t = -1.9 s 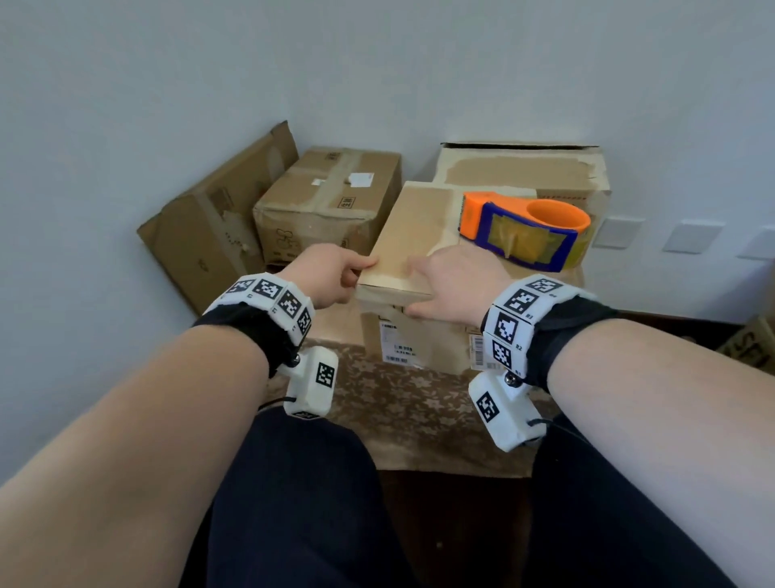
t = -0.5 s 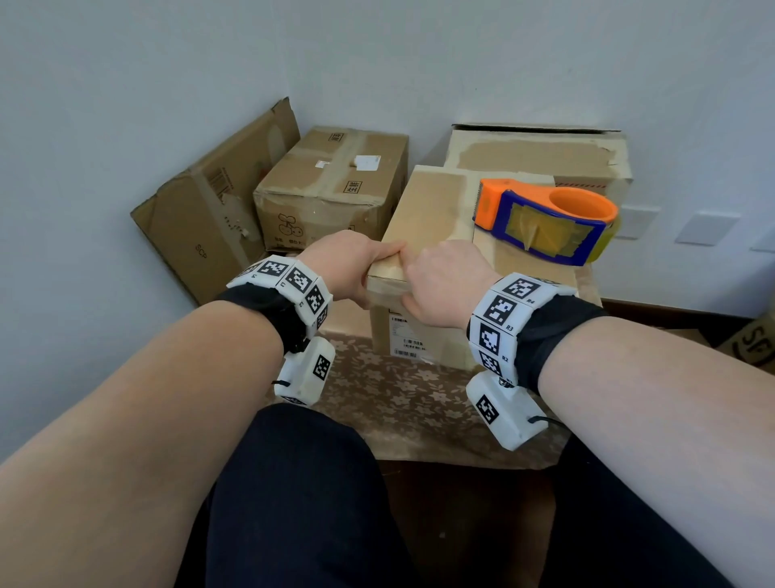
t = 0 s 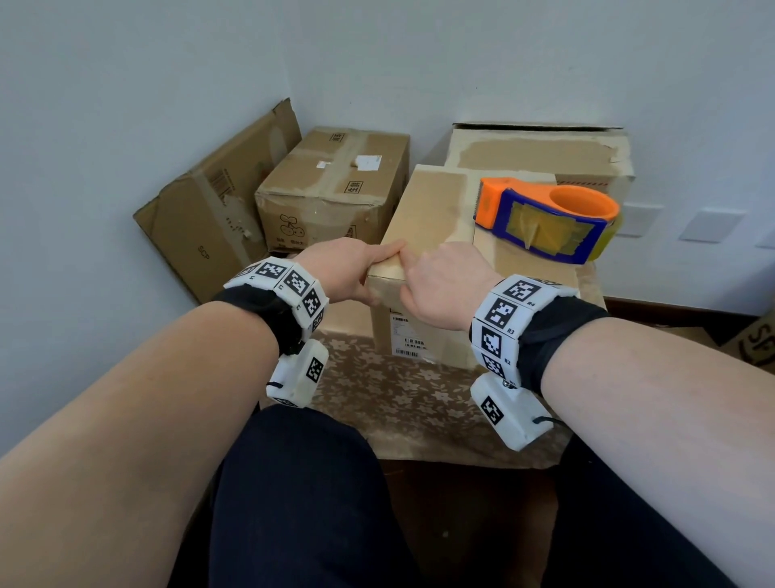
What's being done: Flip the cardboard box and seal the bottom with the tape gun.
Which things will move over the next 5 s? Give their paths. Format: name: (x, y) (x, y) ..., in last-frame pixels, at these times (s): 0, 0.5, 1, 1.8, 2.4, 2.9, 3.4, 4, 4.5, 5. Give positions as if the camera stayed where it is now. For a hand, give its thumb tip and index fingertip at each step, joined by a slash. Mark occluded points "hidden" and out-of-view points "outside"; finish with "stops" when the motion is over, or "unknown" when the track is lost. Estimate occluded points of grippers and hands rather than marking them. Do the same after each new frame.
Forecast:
left hand: (381, 299)/(402, 235) (390, 290)/(403, 236) (391, 280)/(403, 238) (403, 276)/(403, 241) (397, 286)/(406, 237) (454, 279)/(437, 247) (446, 292)/(442, 236) (467, 296)/(460, 242) (448, 300)/(458, 241) (387, 300)/(421, 240)
right hand: (402, 273)/(408, 249) (403, 270)/(406, 249) (397, 266)/(402, 241) (415, 268)/(423, 258) (409, 284)/(437, 264) (443, 284)/(447, 260) (448, 296)/(452, 259) (472, 293)/(465, 244) (533, 300)/(513, 256) (559, 311)/(543, 277)

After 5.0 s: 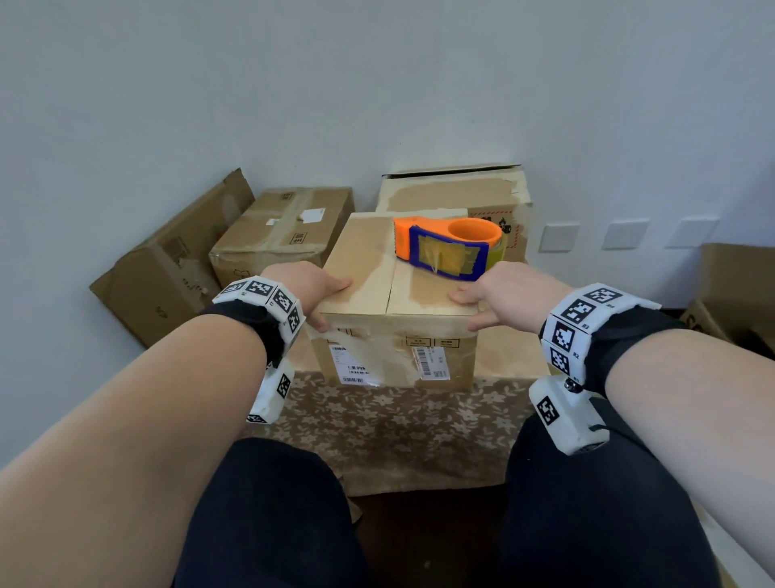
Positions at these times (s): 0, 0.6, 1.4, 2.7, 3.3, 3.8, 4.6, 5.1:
PICO cardboard box: (395, 299) (395, 299) (395, 299) (395, 299) (384, 297) (331, 318) (340, 321) (350, 330)
orange and blue tape gun: (449, 247) (449, 247) (442, 245) (486, 298) (444, 313) stops
left hand: (322, 333)/(350, 278) (352, 332)/(355, 284) (342, 300)/(337, 276) (399, 277)/(397, 258) (345, 278)/(315, 259) (297, 313)/(257, 312) (279, 316)/(241, 285) (264, 312)/(245, 316)
right hand: (463, 323)/(452, 297) (459, 320)/(469, 306) (454, 266)/(451, 234) (482, 327)/(494, 325) (440, 268)/(445, 283) (361, 318)/(353, 320) (416, 277)/(443, 296) (428, 318)/(446, 333)

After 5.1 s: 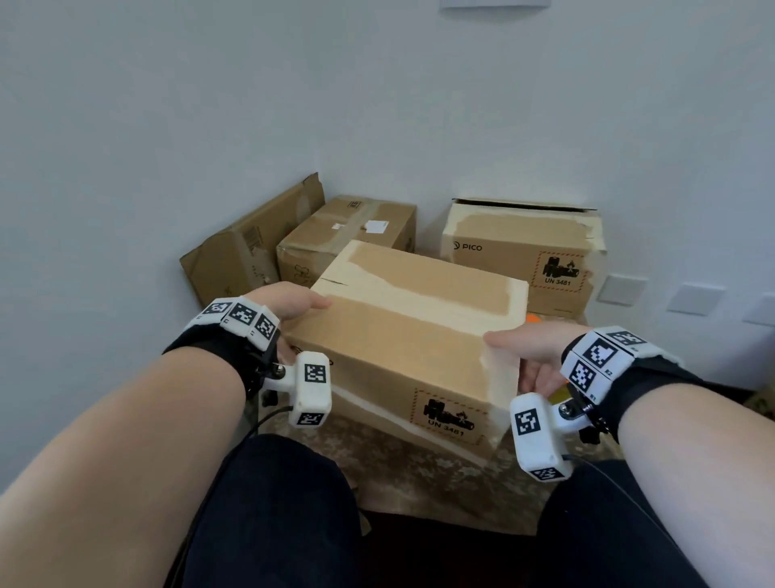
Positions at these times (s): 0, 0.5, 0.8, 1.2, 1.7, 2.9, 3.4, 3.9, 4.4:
PICO cardboard box: (406, 343) (418, 350) (422, 348) (441, 324) (427, 335) (448, 339) (449, 338) (470, 339) (490, 328)
orange and blue tape gun: (540, 346) (540, 346) (540, 346) (540, 346) (540, 346) (569, 363) (568, 346) (595, 345) (622, 333)
left hand: (329, 311)/(307, 311) (344, 287)/(326, 278) (347, 270)/(330, 258) (368, 248)/(362, 212) (368, 292)/(353, 274) (448, 341)/(423, 299) (460, 345)/(430, 298) (482, 356)/(448, 302) (467, 356)/(467, 302)
right hand: (488, 347)/(503, 365) (492, 381)/(527, 419) (488, 402)/(518, 438) (478, 394)/(505, 430) (512, 337)/(551, 297) (550, 348)/(552, 355) (533, 388)/(527, 332) (561, 343)/(565, 353) (595, 345)/(595, 345)

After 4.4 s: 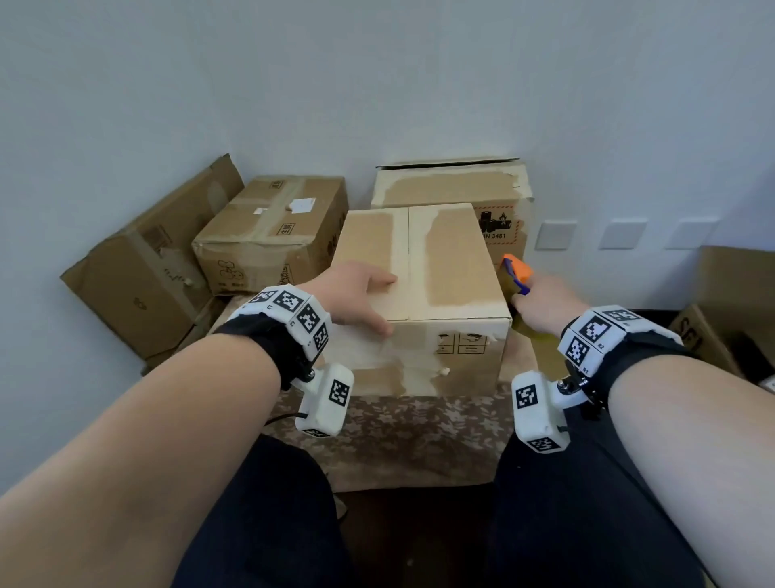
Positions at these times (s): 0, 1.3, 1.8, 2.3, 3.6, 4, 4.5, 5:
orange and blue tape gun: (523, 289) (407, 241) (393, 253) (415, 264) (401, 292) (386, 302) (372, 305) (370, 311)
left hand: (393, 332)/(391, 275) (334, 230)/(352, 247) (324, 255)/(332, 249) (283, 257)/(283, 261) (301, 297)/(292, 318) (300, 299)/(295, 318) (303, 312)/(303, 328) (300, 321)/(304, 334)
right hand: (522, 298)/(520, 298) (430, 191)/(428, 213) (414, 198)/(410, 228) (411, 209)/(417, 234) (388, 246)/(401, 262) (362, 258)/(369, 258) (369, 326)/(302, 305) (351, 355)/(311, 312)

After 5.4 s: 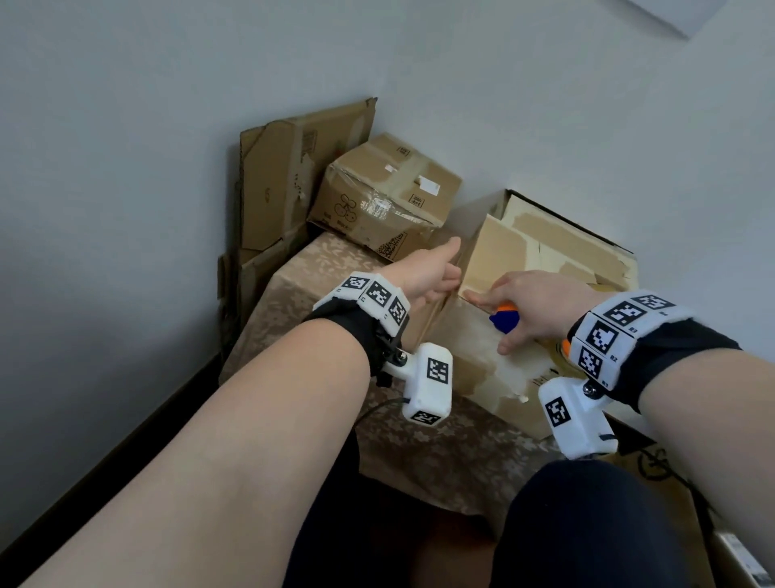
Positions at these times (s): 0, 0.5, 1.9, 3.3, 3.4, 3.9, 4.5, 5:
orange and blue tape gun: (542, 324) (541, 324) (585, 329) (645, 363) (645, 363) (668, 373) (655, 372) (655, 374)
left hand: (456, 244)/(454, 276) (459, 251)/(456, 284) (492, 365)/(499, 305) (541, 395)/(544, 321) (541, 394)/(544, 324) (539, 389)/(540, 317) (525, 372)/(548, 313) (526, 363)/(557, 316)
right hand: (493, 354)/(464, 299) (495, 348)/(463, 298) (616, 280)/(601, 310) (649, 314)/(663, 347) (652, 315)/(659, 345) (677, 328)/(674, 354) (662, 325)/(671, 356) (669, 326)/(664, 354)

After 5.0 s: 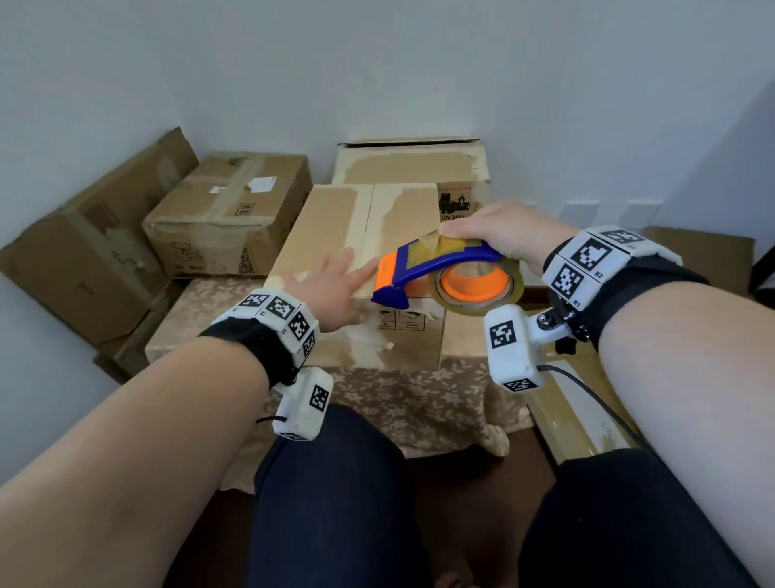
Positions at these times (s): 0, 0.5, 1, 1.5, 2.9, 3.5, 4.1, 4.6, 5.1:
orange and blue tape gun: (449, 274) (455, 277) (496, 281) (494, 286) (536, 327) (524, 330) (527, 304) (520, 297) (529, 310)
left hand: (364, 317)/(376, 258) (377, 322)/(381, 260) (386, 332)/(383, 256) (441, 339)/(434, 264) (457, 285)/(411, 256) (436, 291)/(404, 248) (436, 288)/(403, 248) (437, 287)/(408, 246) (443, 285)/(413, 242)
right hand: (430, 225)/(454, 249) (441, 225)/(464, 251) (485, 238)/(497, 265) (491, 242)/(498, 269) (548, 293)/(533, 318) (525, 296)/(535, 330) (506, 267)/(529, 281) (513, 270)/(531, 273) (511, 272)/(517, 271)

